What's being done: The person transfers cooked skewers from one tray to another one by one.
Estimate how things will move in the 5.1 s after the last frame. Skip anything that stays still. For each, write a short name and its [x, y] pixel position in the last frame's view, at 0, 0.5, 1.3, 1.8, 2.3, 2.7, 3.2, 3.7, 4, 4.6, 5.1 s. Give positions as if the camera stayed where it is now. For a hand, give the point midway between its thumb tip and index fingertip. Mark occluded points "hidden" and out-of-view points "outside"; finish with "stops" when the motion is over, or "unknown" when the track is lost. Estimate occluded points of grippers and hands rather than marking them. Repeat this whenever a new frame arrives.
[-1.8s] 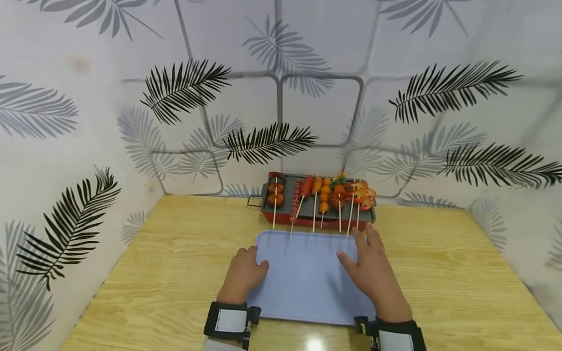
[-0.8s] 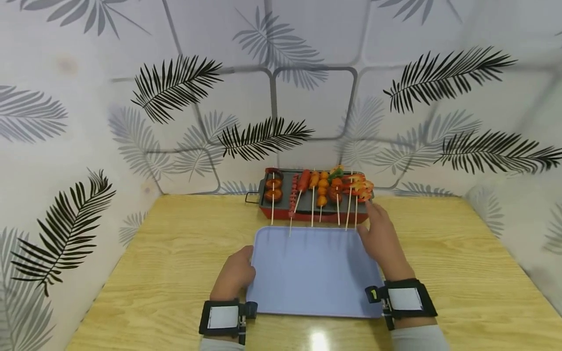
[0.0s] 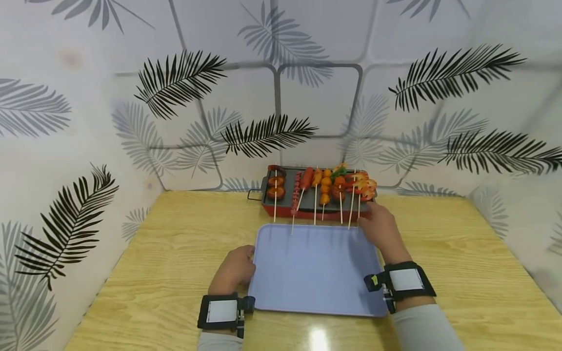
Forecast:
shrimp skewer: [364, 190] [364, 190] [363, 189] [363, 189] [361, 190] [367, 186] [371, 186] [384, 182] [384, 183] [384, 191] [388, 205]
right hand: [359, 208] [357, 208] [355, 210] [356, 211] [357, 214] [366, 213] [368, 210] [380, 208] [380, 208] [378, 221] [380, 235]

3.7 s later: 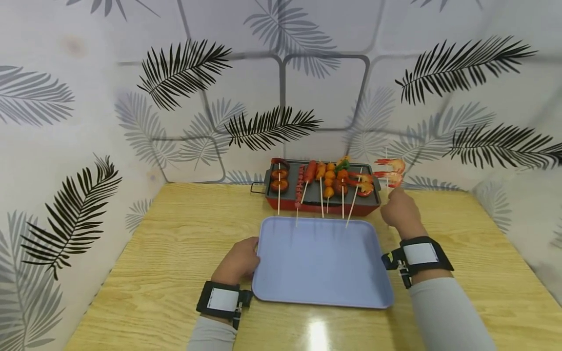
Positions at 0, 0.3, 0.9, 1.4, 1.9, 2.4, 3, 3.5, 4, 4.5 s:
shrimp skewer: [388, 176] [388, 177] [388, 185] [392, 200] [392, 217] [387, 230] [373, 240] [372, 246] [371, 248] [363, 247]
right hand: [384, 203] [384, 203] [381, 216] [384, 229] [386, 246] [384, 259] [373, 267] [373, 272] [370, 273] [363, 261]

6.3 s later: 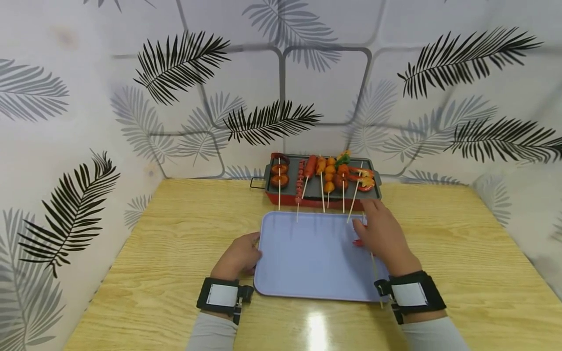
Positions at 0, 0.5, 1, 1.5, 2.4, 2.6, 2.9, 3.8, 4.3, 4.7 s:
shrimp skewer: [360, 180] [360, 180] [359, 181] [363, 178] [370, 177] [370, 178] [372, 179] [380, 190] [373, 203] [370, 210]
right hand: [353, 207] [353, 198] [349, 202] [351, 207] [358, 211] [360, 212] [361, 214] [367, 227] [367, 241] [366, 249]

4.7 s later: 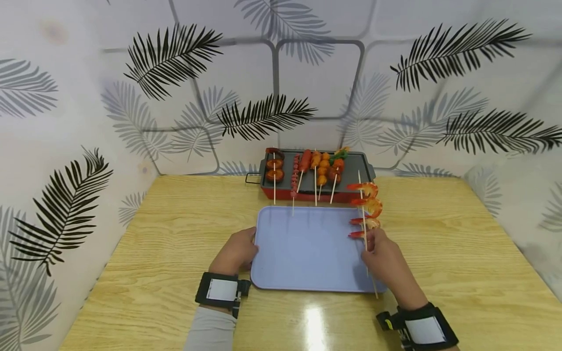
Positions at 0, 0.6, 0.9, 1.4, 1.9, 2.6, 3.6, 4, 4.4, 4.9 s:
shrimp skewer: [364, 204] [364, 215] [363, 218] [361, 220] [360, 223] [357, 225] [350, 225] stops
right hand: [361, 241] [361, 251] [360, 254] [360, 256] [361, 259] [359, 258] [351, 247] [345, 248] [347, 240] [342, 220]

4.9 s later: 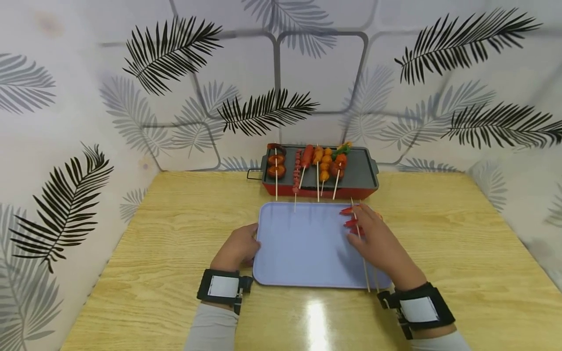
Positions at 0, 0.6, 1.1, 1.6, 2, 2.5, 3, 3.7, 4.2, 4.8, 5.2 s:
mixed vegetable skewer: [341, 163] [341, 163] [341, 163] [341, 163] [340, 163] [339, 163] [341, 164] [343, 164] [351, 164] [359, 176] [362, 186]
right hand: [345, 217] [342, 200] [341, 189] [337, 181] [333, 182] [330, 189] [330, 191] [336, 195] [342, 199] [348, 210] [350, 222]

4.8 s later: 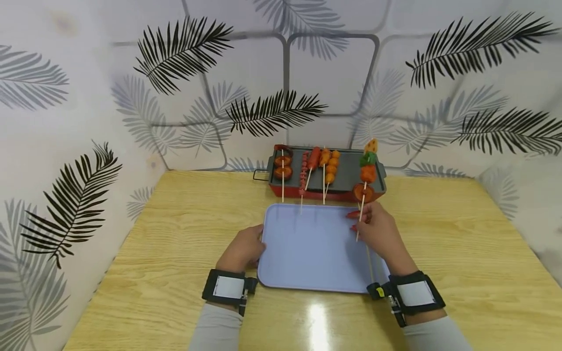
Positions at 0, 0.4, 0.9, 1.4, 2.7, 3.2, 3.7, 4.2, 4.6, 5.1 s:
mixed vegetable skewer: [367, 179] [370, 189] [364, 202] [358, 212] [353, 223] [353, 226] [350, 230] stops
right hand: [355, 214] [357, 225] [357, 239] [352, 248] [351, 259] [351, 262] [350, 264] [350, 258] [355, 245] [358, 236]

